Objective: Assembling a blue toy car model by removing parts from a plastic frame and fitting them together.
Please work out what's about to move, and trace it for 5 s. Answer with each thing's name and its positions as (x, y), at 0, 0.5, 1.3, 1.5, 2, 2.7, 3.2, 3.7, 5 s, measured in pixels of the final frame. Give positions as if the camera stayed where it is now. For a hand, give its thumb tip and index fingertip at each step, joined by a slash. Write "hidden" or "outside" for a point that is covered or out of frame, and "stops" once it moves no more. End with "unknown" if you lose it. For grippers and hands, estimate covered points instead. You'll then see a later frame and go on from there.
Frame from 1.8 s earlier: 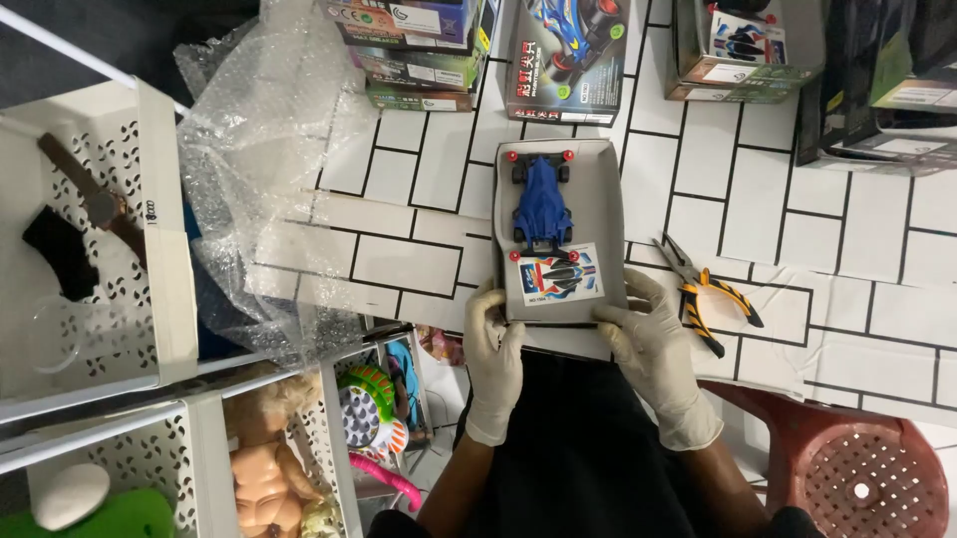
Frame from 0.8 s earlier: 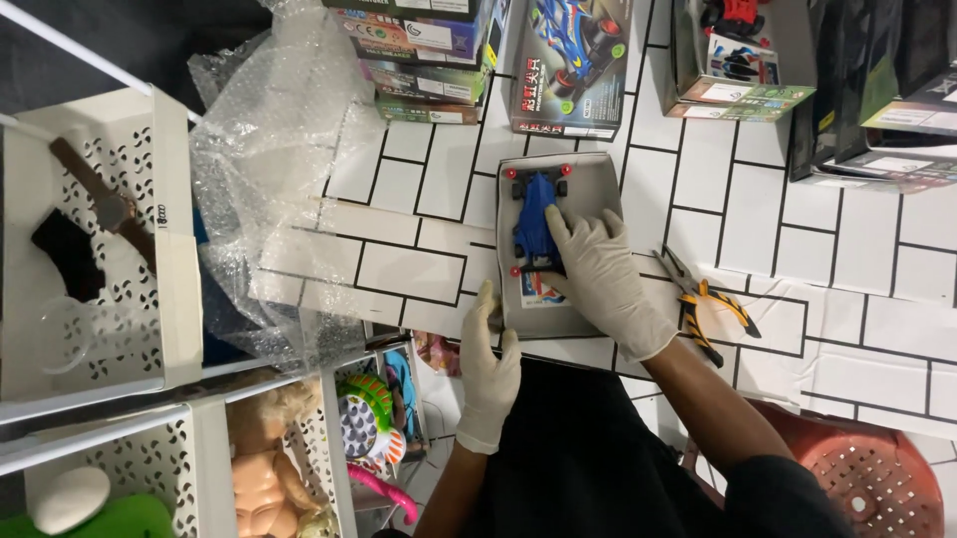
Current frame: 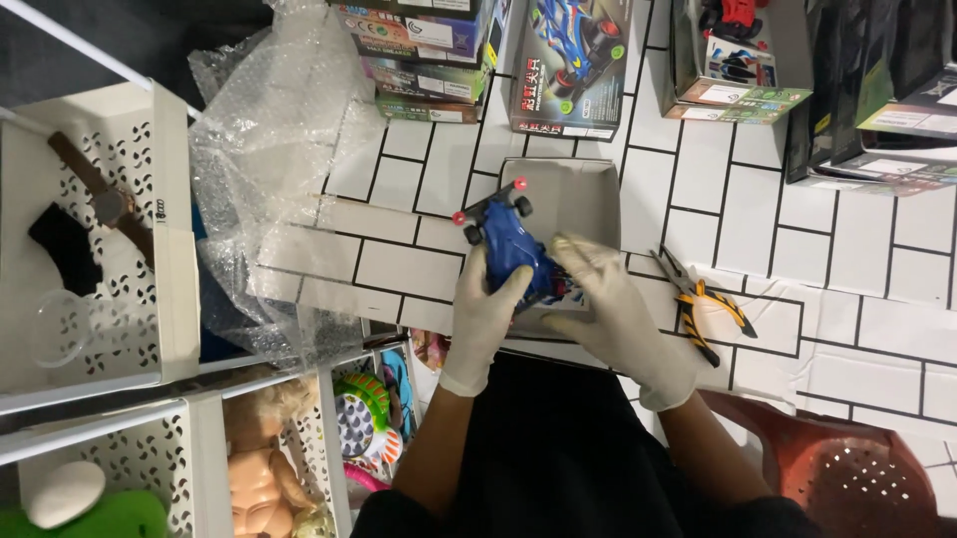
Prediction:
blue toy car body shell: (511, 248) (521, 251) (515, 243) (509, 239) (535, 235) (540, 233) (555, 273) (546, 274) (553, 269)
black toy car chassis: (511, 251) (520, 254) (512, 244) (502, 240) (519, 233) (527, 226) (549, 262) (542, 263) (556, 251)
small red guide roller: (459, 218) (470, 238) (464, 239) (457, 252) (495, 248) (511, 232) hidden hidden hidden
small red guide roller: (520, 184) (528, 187) (514, 180) (495, 182) (520, 175) (533, 169) (580, 222) (565, 233) (575, 230)
black toy tire: (523, 206) (530, 206) (517, 201) (501, 200) (526, 193) (536, 187) hidden hidden hidden
left hand: (537, 265)/(518, 248) (548, 270)/(518, 238) (544, 257)/(517, 229) (547, 249)/(520, 230) (566, 247)/(538, 222) (565, 243)/(529, 219) (560, 296)/(544, 268) (545, 300)/(531, 276) (543, 293)/(539, 247)
right hand: (540, 319)/(552, 247) (575, 273)/(584, 277) (568, 275)/(566, 258) (565, 287)/(571, 268) (559, 297)/(567, 294) (568, 299)/(573, 286) (582, 224)/(585, 236) (576, 232)/(580, 221) (577, 228)/(583, 245)

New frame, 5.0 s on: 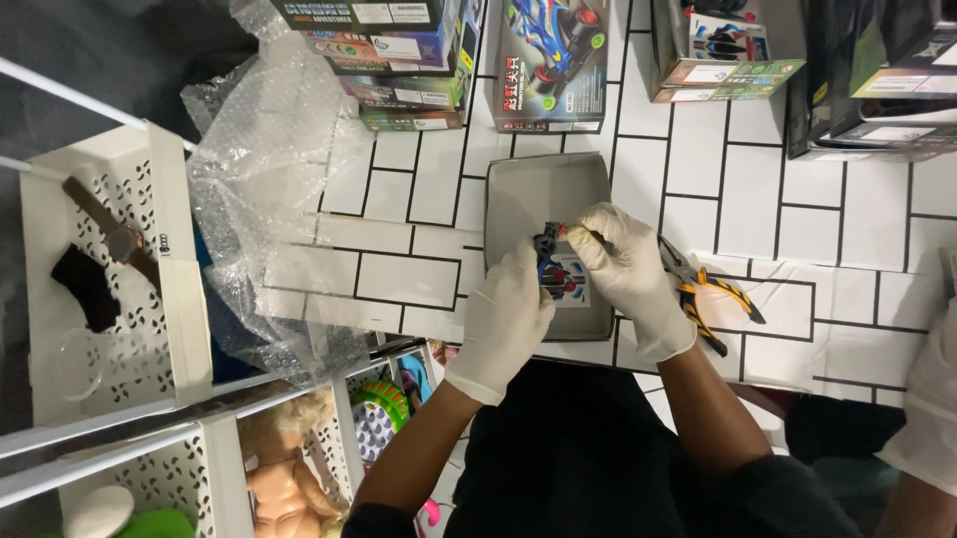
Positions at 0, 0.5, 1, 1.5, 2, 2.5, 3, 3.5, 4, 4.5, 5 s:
blue toy car body shell: (541, 272) (531, 259) (520, 246) (497, 238) (518, 230) (512, 227) (498, 234) (511, 238) (524, 231) (481, 229) (528, 236)
black toy car chassis: (543, 254) (547, 248) (517, 243) (495, 241) (516, 233) (513, 232) (500, 237) (510, 241) (521, 236) (478, 233) (523, 240)
black toy tire: hidden hidden (541, 215) (489, 188) (506, 182) (503, 183) (487, 189) (498, 197) (515, 190) (467, 185) (515, 193)
left hand: (538, 295)/(529, 249) (541, 300)/(526, 247) (537, 276)/(512, 228) (521, 245)/(485, 213) (551, 247)/(510, 210) (545, 238)/(508, 207) (520, 245)/(491, 219) (536, 245)/(502, 218) (545, 240)/(514, 223) (501, 228)/(470, 211) (545, 241)/(514, 216)
right hand: (565, 227)/(573, 244) (580, 228)/(580, 221) (574, 242)/(571, 244) (551, 283)/(555, 279) (563, 271)/(564, 265) (580, 264)/(576, 268) (562, 261)/(575, 264) (551, 272)/(574, 270) (561, 256)/(566, 261) (579, 262)/(591, 263) (549, 275)/(563, 223)

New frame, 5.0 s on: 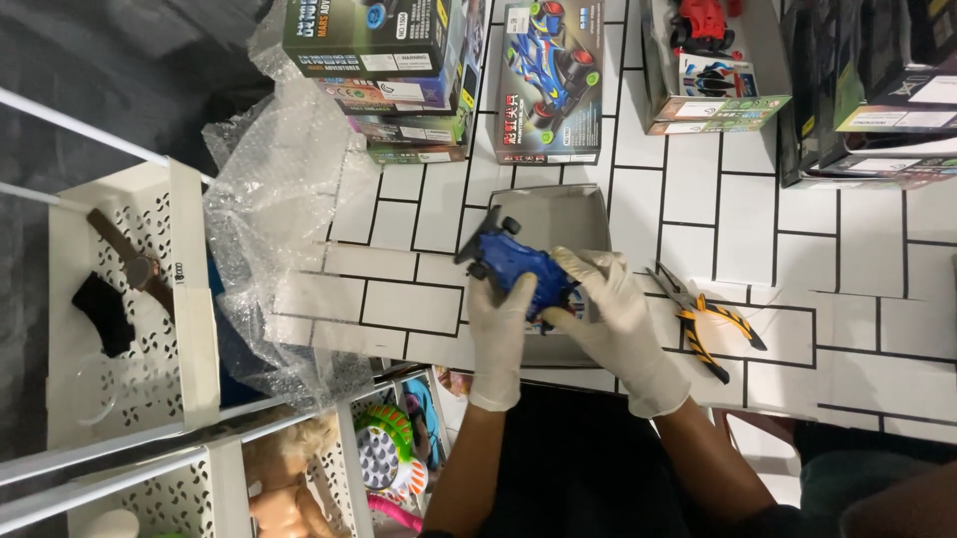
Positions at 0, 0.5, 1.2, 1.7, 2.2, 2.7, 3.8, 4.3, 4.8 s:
blue toy car body shell: (522, 267) (535, 285) (542, 280) hidden hidden hidden (553, 329) stops
black toy car chassis: (519, 271) (515, 272) (482, 285) (525, 289) (527, 292) (528, 284) (540, 281) (543, 303) (545, 311)
black toy tire: (510, 226) (526, 235) (484, 240) (545, 251) hidden hidden hidden hidden hidden
left hand: (540, 272)/(510, 248) (552, 276)/(507, 241) (471, 276)/(469, 258) (504, 271)/(511, 255) (510, 275)/(516, 271) (514, 260)/(515, 253) (538, 276)/(539, 258) (536, 268)/(535, 274) (531, 274)/(531, 285)
right hand: (544, 305)/(556, 255) (539, 324)/(553, 266) (563, 314)/(577, 256) (527, 292)/(521, 283) (530, 267)/(534, 285) (523, 279)/(524, 275) (543, 254)/(547, 244) (541, 277)/(540, 268) (553, 272)/(548, 273)

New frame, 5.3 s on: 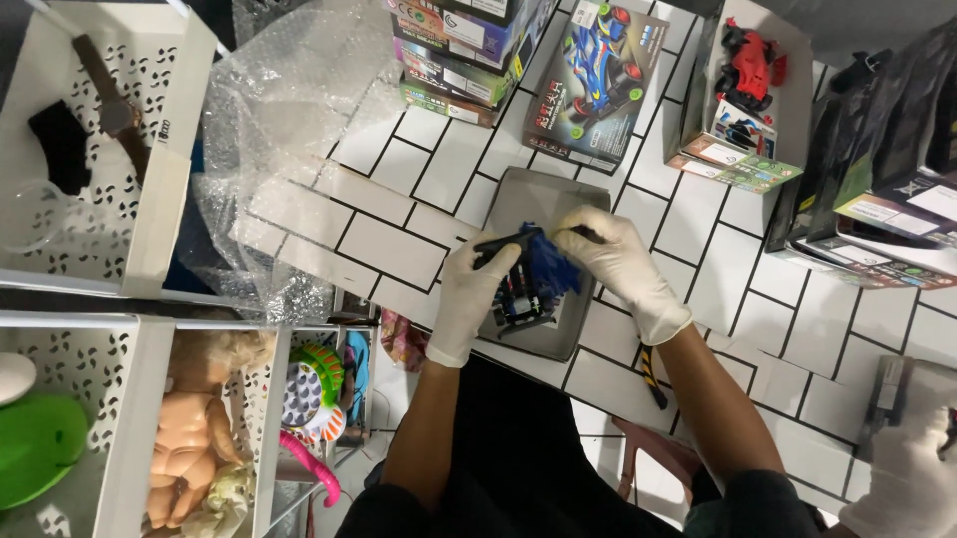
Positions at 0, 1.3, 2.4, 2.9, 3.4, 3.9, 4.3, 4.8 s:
left hand: (525, 245)/(516, 251) (494, 233)/(499, 231) (539, 260)/(528, 258) (547, 259)/(546, 250) (488, 249)/(493, 230) (534, 271)/(532, 230) (530, 279)/(524, 251) (518, 274)/(517, 267)
right hand: (549, 234)/(553, 228) (549, 260)/(556, 247) (548, 259)/(523, 241) (541, 271)/(540, 267) (534, 270)/(539, 266) (544, 257)/(541, 240) (539, 264)/(538, 249) (531, 271)/(530, 253)

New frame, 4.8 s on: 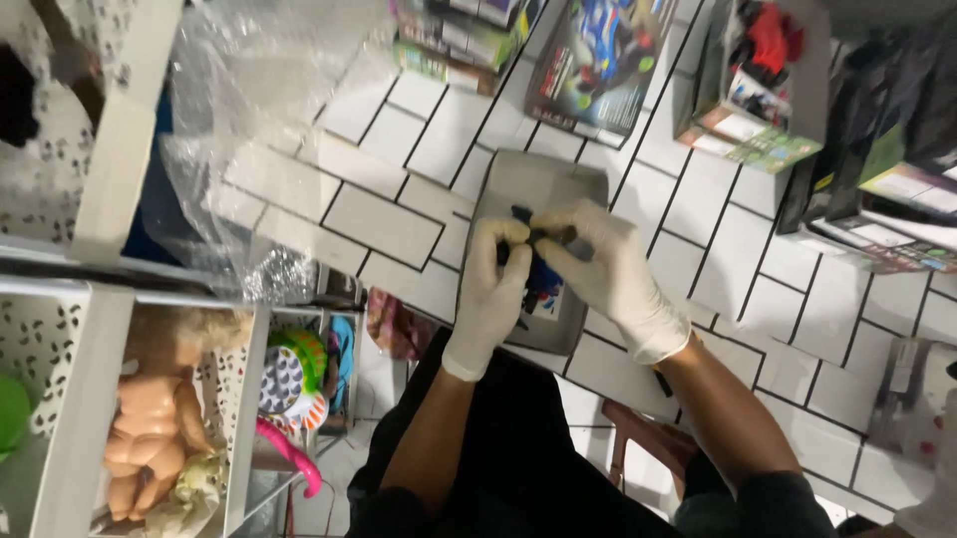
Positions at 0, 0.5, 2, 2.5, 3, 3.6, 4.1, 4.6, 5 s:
black toy tire: (538, 236) (522, 245) (578, 198) (563, 201) stops
small black wheel hub: hidden hidden hidden hidden hidden hidden (534, 240) (587, 187) hidden
left hand: (522, 243)/(521, 236) (507, 253)/(507, 250) (504, 249)/(532, 255) (482, 257)/(519, 214) (512, 252)/(510, 248) (510, 254)/(512, 257) (515, 260)/(524, 256) (524, 271)/(500, 256) (520, 265)/(507, 263)
right hand: (536, 242)/(535, 220) (525, 245)/(516, 234) (589, 202)/(568, 193) (515, 261)/(508, 250) (523, 253)/(517, 235) (533, 251)/(523, 238) (538, 240)/(537, 234) (596, 196)/(592, 184) (574, 207)/(573, 201)

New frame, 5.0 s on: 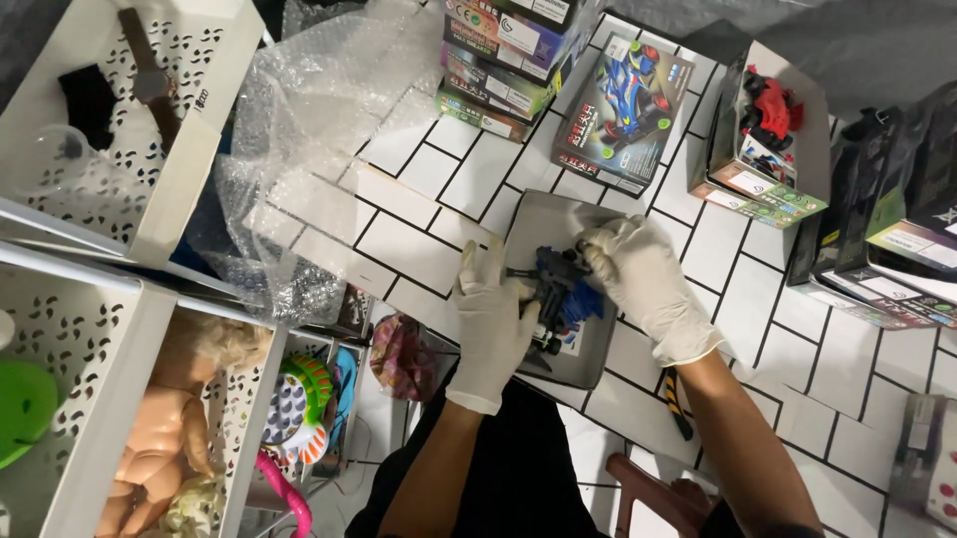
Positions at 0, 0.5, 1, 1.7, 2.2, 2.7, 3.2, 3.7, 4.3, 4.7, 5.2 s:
left hand: (541, 302)/(528, 300) (557, 301)/(547, 292) (548, 311)/(532, 258) (558, 320)/(540, 260) (561, 312)/(548, 261) (559, 320)/(550, 268) (556, 316)/(548, 269) (548, 309)/(538, 267) (552, 314)/(544, 268) (542, 311)/(535, 260) (543, 308)/(542, 266)
right hand: (591, 252)/(591, 247) (564, 270)/(572, 236) (565, 269)/(566, 242) (552, 280)/(548, 260) (549, 283)/(545, 261) (548, 288)/(546, 269) (542, 285)/(545, 273) (535, 279)/(546, 261) (546, 295)/(535, 277) (528, 284)/(526, 270) (554, 284)/(539, 267)

